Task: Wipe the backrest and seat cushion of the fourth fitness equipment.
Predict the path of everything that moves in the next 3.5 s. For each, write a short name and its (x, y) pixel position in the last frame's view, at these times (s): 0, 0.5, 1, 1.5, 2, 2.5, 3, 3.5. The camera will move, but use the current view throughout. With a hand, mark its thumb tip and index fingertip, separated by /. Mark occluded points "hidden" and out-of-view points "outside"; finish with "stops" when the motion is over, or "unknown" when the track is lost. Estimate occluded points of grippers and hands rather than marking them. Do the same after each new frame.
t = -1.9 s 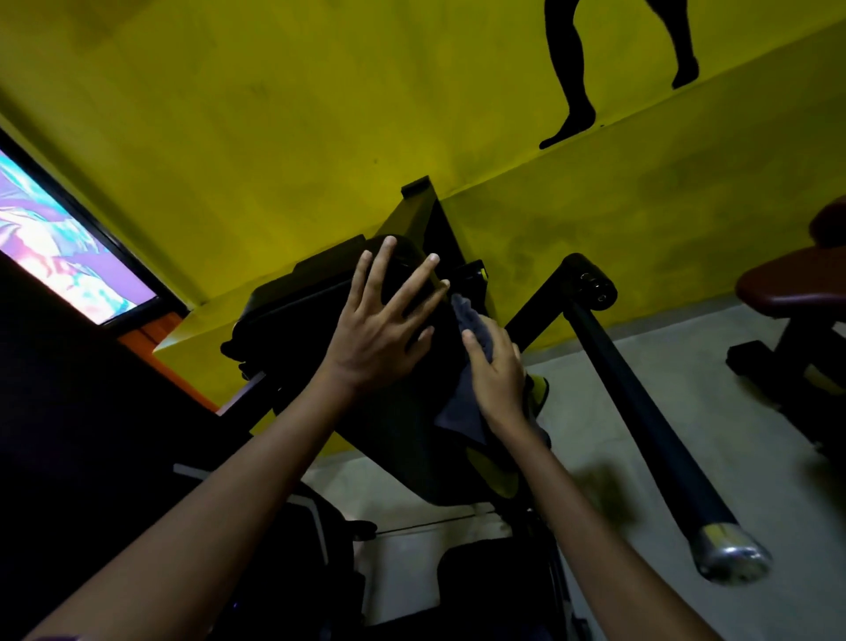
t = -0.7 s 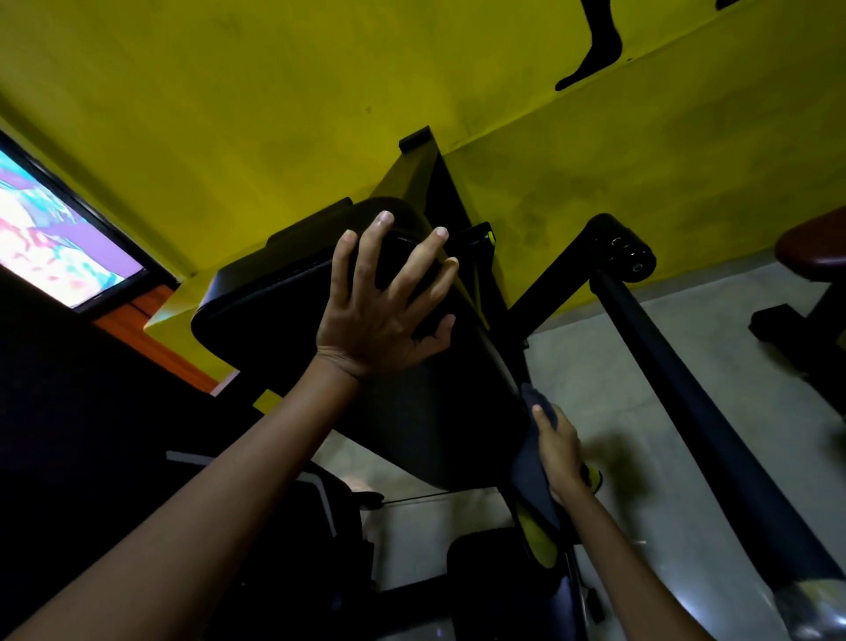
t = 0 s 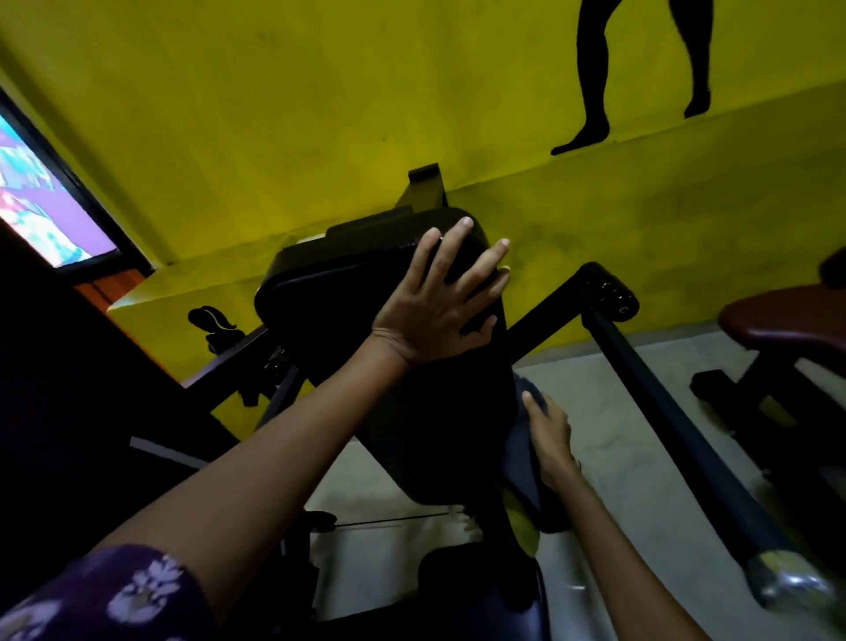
grey and green cleaning cloth: (529, 459) (520, 391) (544, 285) (437, 278) (358, 287) (327, 290) (356, 358) (397, 413)
left hand: (491, 306)/(497, 254) (443, 302)/(457, 226) (364, 310)/(333, 247) (351, 330)/(279, 270) (341, 367)/(283, 331) (278, 457)/(230, 413) (244, 524)/(204, 485) (245, 524)/(203, 483)
right hand: (525, 389)/(522, 386) (516, 305)/(515, 292) (440, 214)/(455, 195) (340, 263)/(364, 211) (272, 286)/(288, 235) (270, 316)/(259, 269) (335, 403)/(321, 364) (365, 454)/(360, 427)

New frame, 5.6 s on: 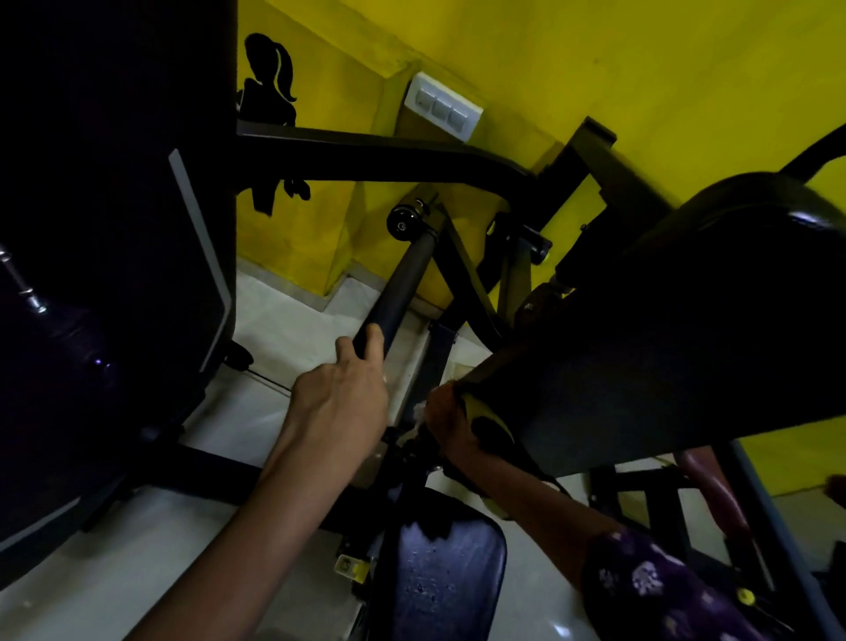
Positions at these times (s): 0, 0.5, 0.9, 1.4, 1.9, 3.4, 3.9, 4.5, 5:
grey and green cleaning cloth: (484, 430) (592, 398) (669, 381) (634, 622) outside (473, 640) (481, 605) (492, 588) (485, 560)
left hand: (380, 361)/(373, 308) (382, 365)/(371, 314) (370, 390)/(375, 333) outside/(457, 602) outside outside outside outside outside
right hand: (443, 424)/(447, 407) (525, 357)/(532, 353) (608, 337)/(592, 312) (589, 597)/(595, 569) outside (441, 622)/(451, 585) (458, 586)/(467, 545) (457, 583)/(457, 538) (452, 562)/(439, 521)

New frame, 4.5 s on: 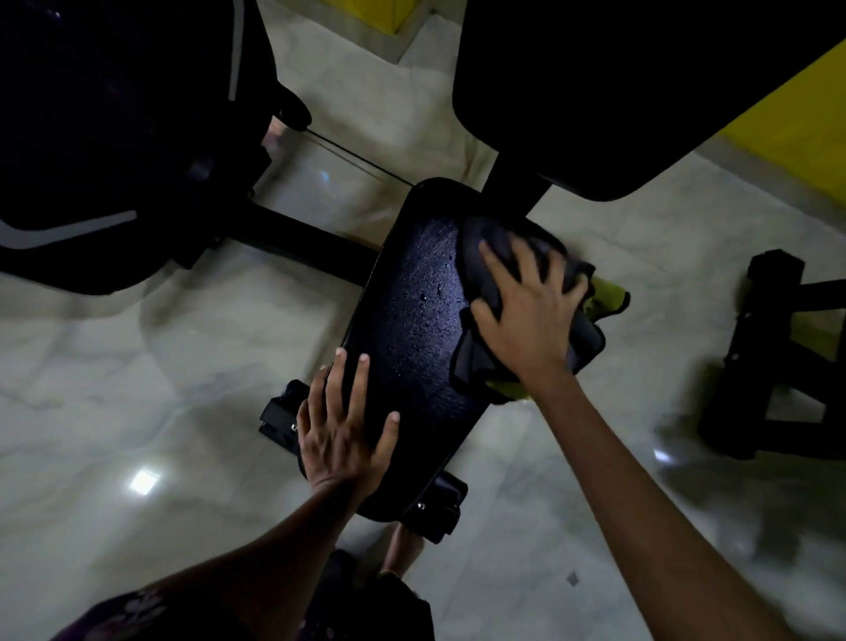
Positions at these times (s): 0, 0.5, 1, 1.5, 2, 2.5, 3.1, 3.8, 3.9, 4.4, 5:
grey and green cleaning cloth: (531, 311) (528, 276) (509, 270) (497, 283) (479, 304) (474, 311) (472, 335) (502, 332) (494, 322) (458, 378) (427, 433)
left hand: (392, 412)/(358, 356) (391, 410)/(358, 356) (391, 411)/(357, 355) (390, 409)/(359, 356) (391, 412)/(358, 357) (391, 410)/(360, 357) (393, 410)/(361, 357) (393, 410)/(365, 360) (393, 412)/(363, 364) (363, 455)/(334, 403) (327, 446)/(318, 406)
right hand: (478, 296)/(488, 247) (475, 271)/(464, 223) (445, 277)/(429, 231) (442, 299)/(422, 251) (411, 313)/(395, 267) (406, 325)/(392, 275) (422, 343)/(410, 291) (452, 316)/(448, 263) (432, 305)/(433, 253) (396, 357)/(397, 304) (374, 424)/(363, 371)

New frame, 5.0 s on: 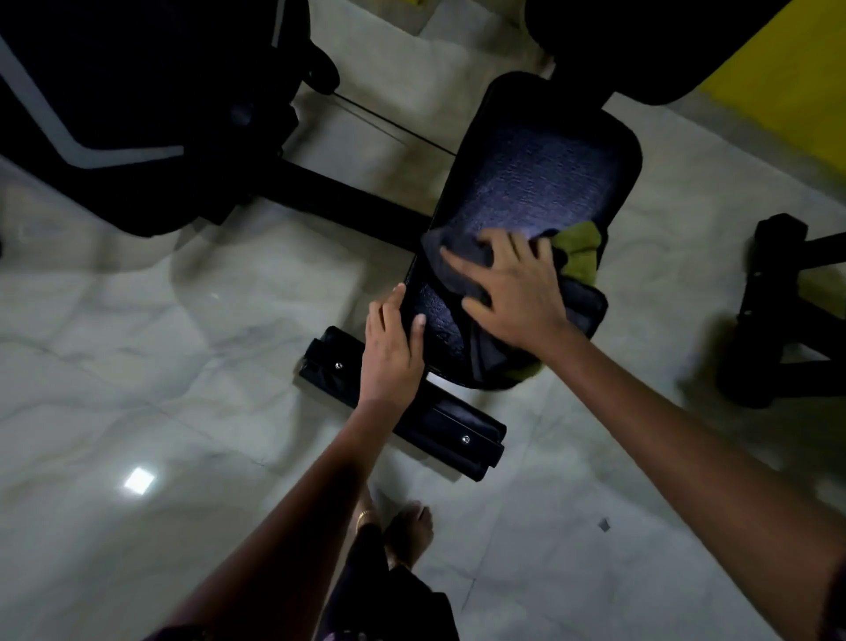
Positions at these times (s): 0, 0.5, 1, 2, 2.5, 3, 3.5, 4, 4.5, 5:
grey and green cleaning cloth: (518, 301) (506, 340) (468, 366) (410, 368) (450, 367) (482, 360) (509, 347) (506, 353) (548, 309) (594, 239)
left hand: (423, 314)/(403, 290) (419, 248)/(409, 215) (521, 215)/(536, 166) (529, 221)/(531, 168) (529, 219)/(531, 168) (526, 222)/(527, 170) (521, 223)/(524, 171) (521, 217)/(520, 170) (551, 223)/(520, 169) (545, 223)/(514, 174)
right hand: (466, 295)/(452, 247) (466, 336)/(459, 283) (431, 361)/(436, 304) (393, 337)/(437, 308) (441, 337)/(488, 312) (523, 339)/(550, 336) (548, 309)/(566, 302) (542, 311)/(553, 303) (572, 271)/(586, 259) (625, 185)/(627, 184)

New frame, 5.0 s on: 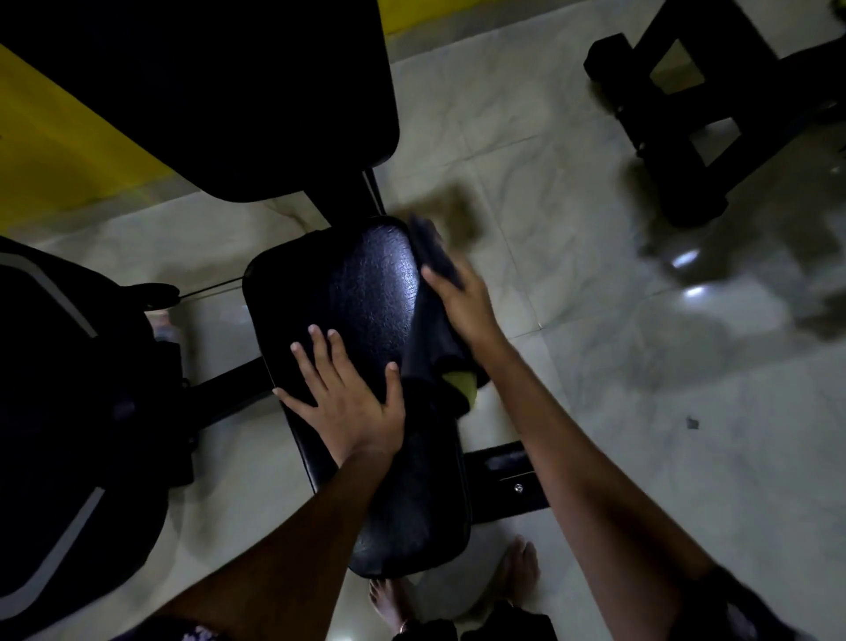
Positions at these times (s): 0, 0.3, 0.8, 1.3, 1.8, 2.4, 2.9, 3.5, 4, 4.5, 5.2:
grey and green cleaning cloth: (439, 320) (439, 316) (451, 374) (451, 570) (398, 573) (394, 550) (448, 552) (442, 504) (418, 423) (342, 431) (302, 345)
left hand: (385, 361)/(328, 336) (386, 363)/(329, 338) (389, 360)/(332, 335) (393, 360)/(337, 328) (393, 411)/(346, 336) (390, 413)/(348, 338) (385, 403)/(352, 341) (368, 400)/(344, 354) (359, 513)/(324, 514) (358, 514)/(330, 515) (319, 473)/(311, 463)
right hand: (417, 270)/(424, 245) (415, 284)/(423, 248) (431, 335)/(441, 296) (461, 500)/(475, 472) (451, 548)/(489, 538) (439, 547)/(482, 538) (426, 489)/(443, 446) (418, 472)/(404, 420) (355, 433)/(338, 403) (313, 503)/(304, 477) (293, 411)/(275, 388)

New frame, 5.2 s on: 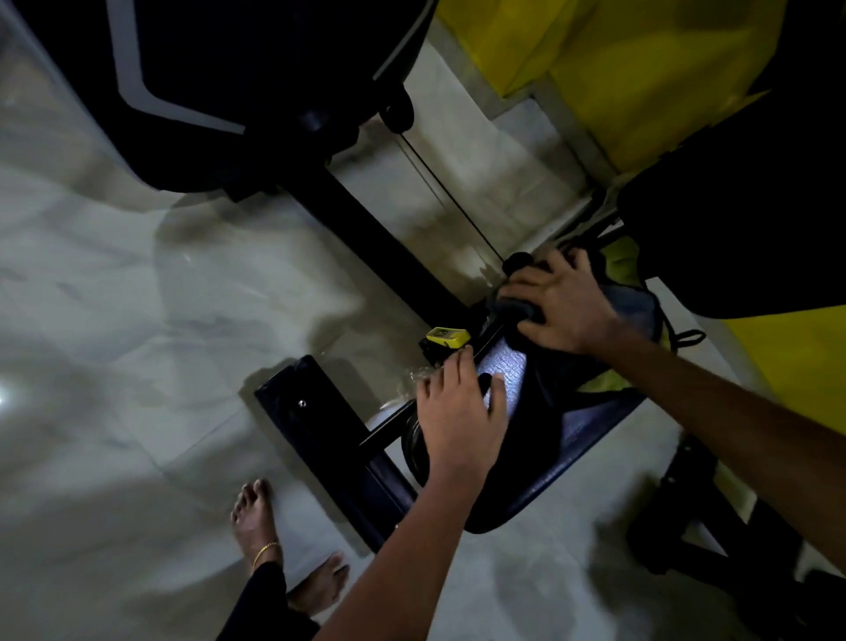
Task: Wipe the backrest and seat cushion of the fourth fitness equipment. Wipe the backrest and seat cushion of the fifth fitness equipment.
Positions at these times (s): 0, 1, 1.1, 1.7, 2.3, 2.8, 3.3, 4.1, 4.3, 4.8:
grey and green cleaning cloth: (588, 317) (618, 293) (624, 308) (637, 352) (564, 431) (627, 460) outside hidden hidden hidden
left hand: (488, 374)/(464, 355) (491, 376)/(463, 353) (491, 375)/(464, 354) (490, 374)/(465, 354) (475, 378)/(460, 359) (549, 371)/(544, 337) (747, 478)/(694, 314) unknown
right hand: (520, 327)/(508, 296) (578, 245)/(575, 224) (597, 254)/(612, 233) (594, 308)/(614, 273) (525, 392)/(547, 360) (631, 387)/(628, 343) outside unknown

